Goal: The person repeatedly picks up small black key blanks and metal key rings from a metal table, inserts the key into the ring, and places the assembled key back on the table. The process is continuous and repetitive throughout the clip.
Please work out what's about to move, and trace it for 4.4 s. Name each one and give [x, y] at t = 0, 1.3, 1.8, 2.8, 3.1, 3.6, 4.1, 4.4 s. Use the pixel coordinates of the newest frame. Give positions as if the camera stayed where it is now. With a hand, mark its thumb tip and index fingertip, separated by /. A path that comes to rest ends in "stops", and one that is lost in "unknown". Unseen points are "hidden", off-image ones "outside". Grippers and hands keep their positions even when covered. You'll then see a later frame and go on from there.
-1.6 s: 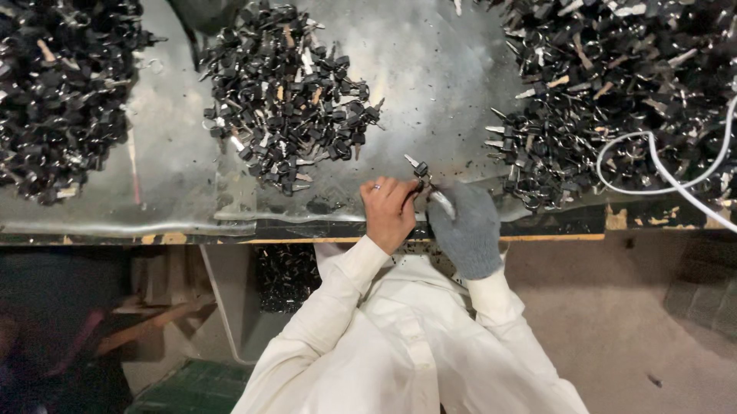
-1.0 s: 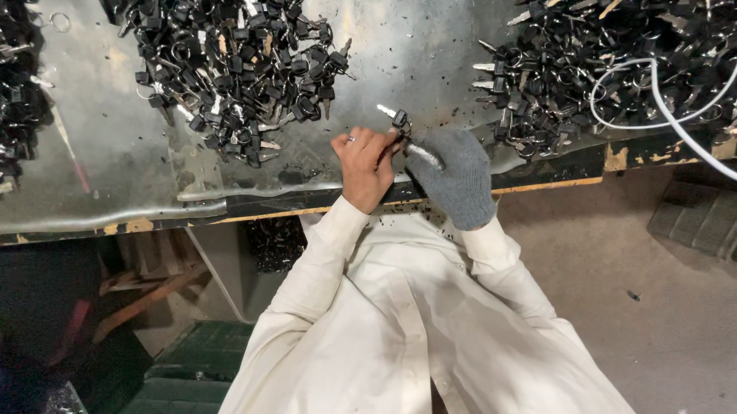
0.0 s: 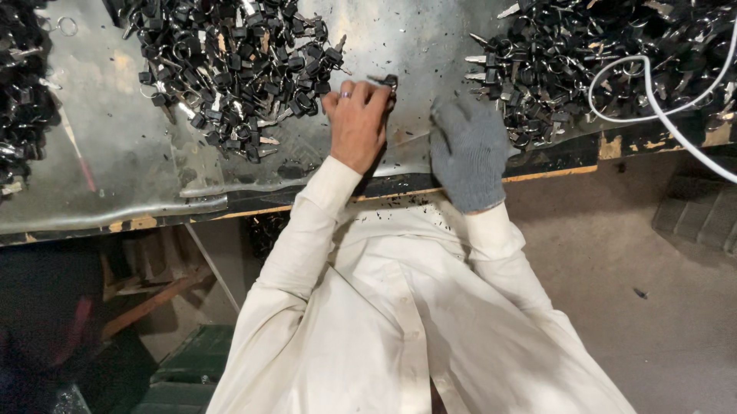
small knife with wrapped handle: hidden [463, 140] [438, 150] [411, 153] [394, 171] [407, 156] [406, 152] [405, 150]
small bunch of black-headed keys: [388, 84] [348, 58] stops
bunch of black-headed keys on a ring: hidden hidden [417, 155] [392, 110] [393, 118] stops
left hand: [381, 111]/[388, 92] [442, 47]/outside [407, 155]/[413, 138] [378, 149]/[386, 135] [378, 161]/[388, 150] [382, 147]/[388, 136] [377, 156]/[387, 135] [374, 151]/[383, 136]
right hand: [426, 144]/[430, 121] [429, 149]/[454, 106] [428, 159]/[443, 128] [404, 158]/[409, 132] [404, 156]/[402, 136] [399, 158]/[402, 139] [402, 162]/[397, 136] [394, 165]/[394, 149]

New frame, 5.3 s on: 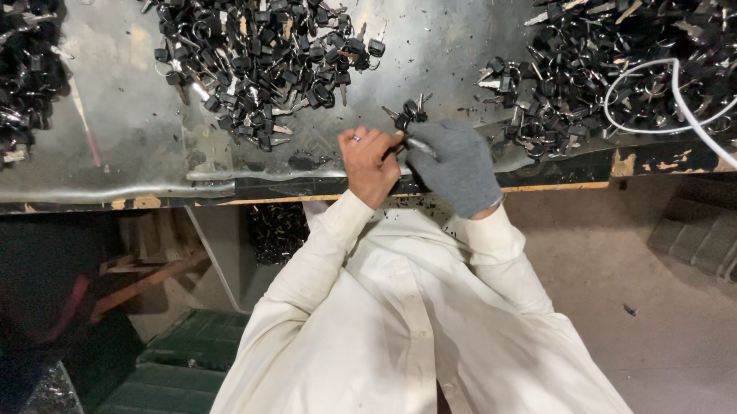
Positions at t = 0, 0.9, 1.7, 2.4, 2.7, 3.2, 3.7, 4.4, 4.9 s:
small knife with wrapped handle: [420, 146] [458, 185] [442, 148] [436, 148] [419, 154] [417, 157] [415, 160] [476, 148] [457, 170]
bunch of black-headed keys on a ring: [409, 115] [386, 141] [424, 111] [423, 113] [425, 112] [424, 106] [397, 118] [406, 112] [402, 136]
left hand: [383, 152]/[398, 141] [380, 173]/[394, 151] [407, 142]/[412, 130] [405, 136]/[408, 130] [401, 140]/[410, 128] [402, 139]/[395, 107] [386, 138]/[381, 112] [411, 122]/[420, 109] [396, 148]/[394, 141]
right hand: [409, 152]/[410, 133] [428, 187]/[445, 165] [433, 155]/[443, 133] [423, 152]/[435, 130] [420, 159]/[419, 138] [426, 147]/[426, 127] [416, 158]/[420, 135] [482, 128]/[487, 101] [433, 181]/[456, 141]

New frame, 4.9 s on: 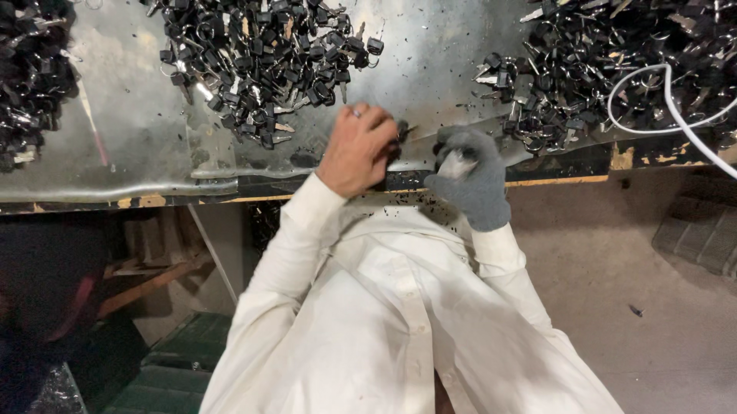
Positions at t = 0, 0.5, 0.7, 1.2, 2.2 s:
small knife with wrapped handle: [454, 164] [440, 157] [433, 153] [412, 162] hidden
bunch of black-headed keys on a ring: [398, 131] [443, 102] [411, 100] [410, 111] [413, 101]
left hand: [393, 143]/[390, 136] [424, 132]/[434, 118] [414, 128]/[410, 112] [399, 143]/[405, 137] [391, 144]/[407, 114]
right hand: [430, 176]/[452, 136] [457, 134]/[485, 103] [438, 148]/[448, 122] [422, 146]/[421, 128] [417, 148]/[416, 125]

